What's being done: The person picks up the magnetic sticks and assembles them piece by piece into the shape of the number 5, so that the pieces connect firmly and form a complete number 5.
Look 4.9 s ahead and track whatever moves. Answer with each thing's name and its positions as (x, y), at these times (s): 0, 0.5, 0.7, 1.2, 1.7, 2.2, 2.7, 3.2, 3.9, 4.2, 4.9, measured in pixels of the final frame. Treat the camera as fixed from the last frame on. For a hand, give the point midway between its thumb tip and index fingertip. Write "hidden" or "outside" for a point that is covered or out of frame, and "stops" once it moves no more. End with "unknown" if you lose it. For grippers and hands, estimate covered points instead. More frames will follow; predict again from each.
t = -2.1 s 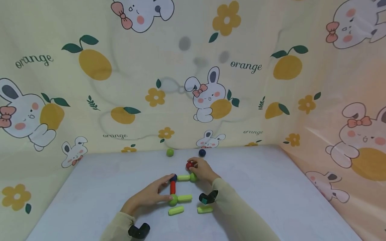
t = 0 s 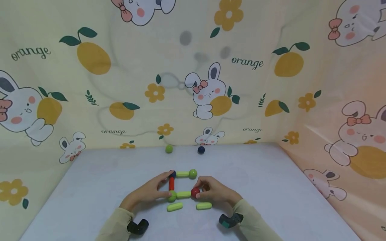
right hand: (199, 193) (199, 193) (198, 192) (198, 191) (203, 191) (207, 197) (209, 202) (207, 203) stops

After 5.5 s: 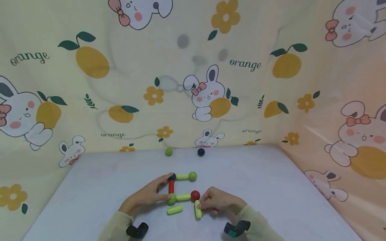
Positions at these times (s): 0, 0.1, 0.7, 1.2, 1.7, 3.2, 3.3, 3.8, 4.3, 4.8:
left hand: (177, 184) (177, 184) (177, 184) (177, 184) (177, 184) (176, 183) (176, 183) (173, 178) (167, 163) (169, 153)
right hand: (202, 208) (202, 208) (202, 208) (201, 209) (201, 206) (199, 195) stops

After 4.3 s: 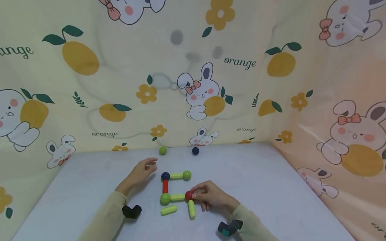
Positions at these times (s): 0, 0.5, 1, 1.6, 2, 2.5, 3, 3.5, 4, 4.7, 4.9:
green magnetic ball: (163, 151) (163, 151) (161, 152) (154, 159) (156, 162) (167, 181) (177, 190) (185, 205) (190, 217) (193, 223) (194, 223)
left hand: (161, 163) (164, 152) (166, 154) (162, 159) (164, 160) (176, 180) (184, 188) (192, 204) (196, 218) (199, 220) (197, 214)

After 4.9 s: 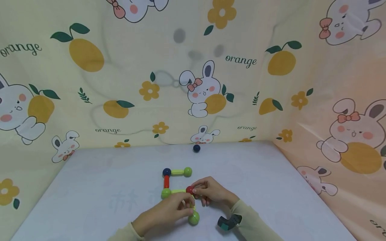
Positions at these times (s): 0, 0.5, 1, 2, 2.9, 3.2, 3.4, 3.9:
light green magnetic stick: (170, 205) (170, 205) (170, 205) (172, 207) (176, 212) (178, 212) (179, 214) (181, 217)
left hand: (198, 209) (187, 191) (176, 189) (177, 208) (180, 212) (182, 213) (183, 215) (185, 218)

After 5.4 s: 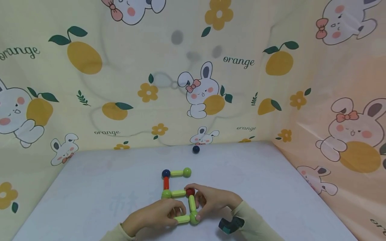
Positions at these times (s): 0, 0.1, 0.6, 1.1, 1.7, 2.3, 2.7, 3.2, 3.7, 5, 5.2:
dark blue magnetic ball: (196, 149) (196, 149) (196, 149) (196, 149) (196, 149) (196, 149) (196, 149) (195, 153) (191, 154) (175, 158) (174, 160)
left hand: (185, 219) (185, 220) (184, 207) (184, 185) (192, 165) (198, 153) (200, 148) (202, 154) (197, 156) (182, 159) (181, 160)

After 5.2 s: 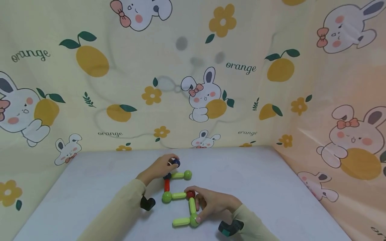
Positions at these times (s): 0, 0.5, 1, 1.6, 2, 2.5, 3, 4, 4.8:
dark blue magnetic ball: (176, 162) (171, 166) (165, 173) (162, 178) (161, 192) (165, 209) (166, 218) stops
left hand: (182, 163) (177, 165) (172, 171) (169, 178) (168, 193) (172, 210) (173, 218) stops

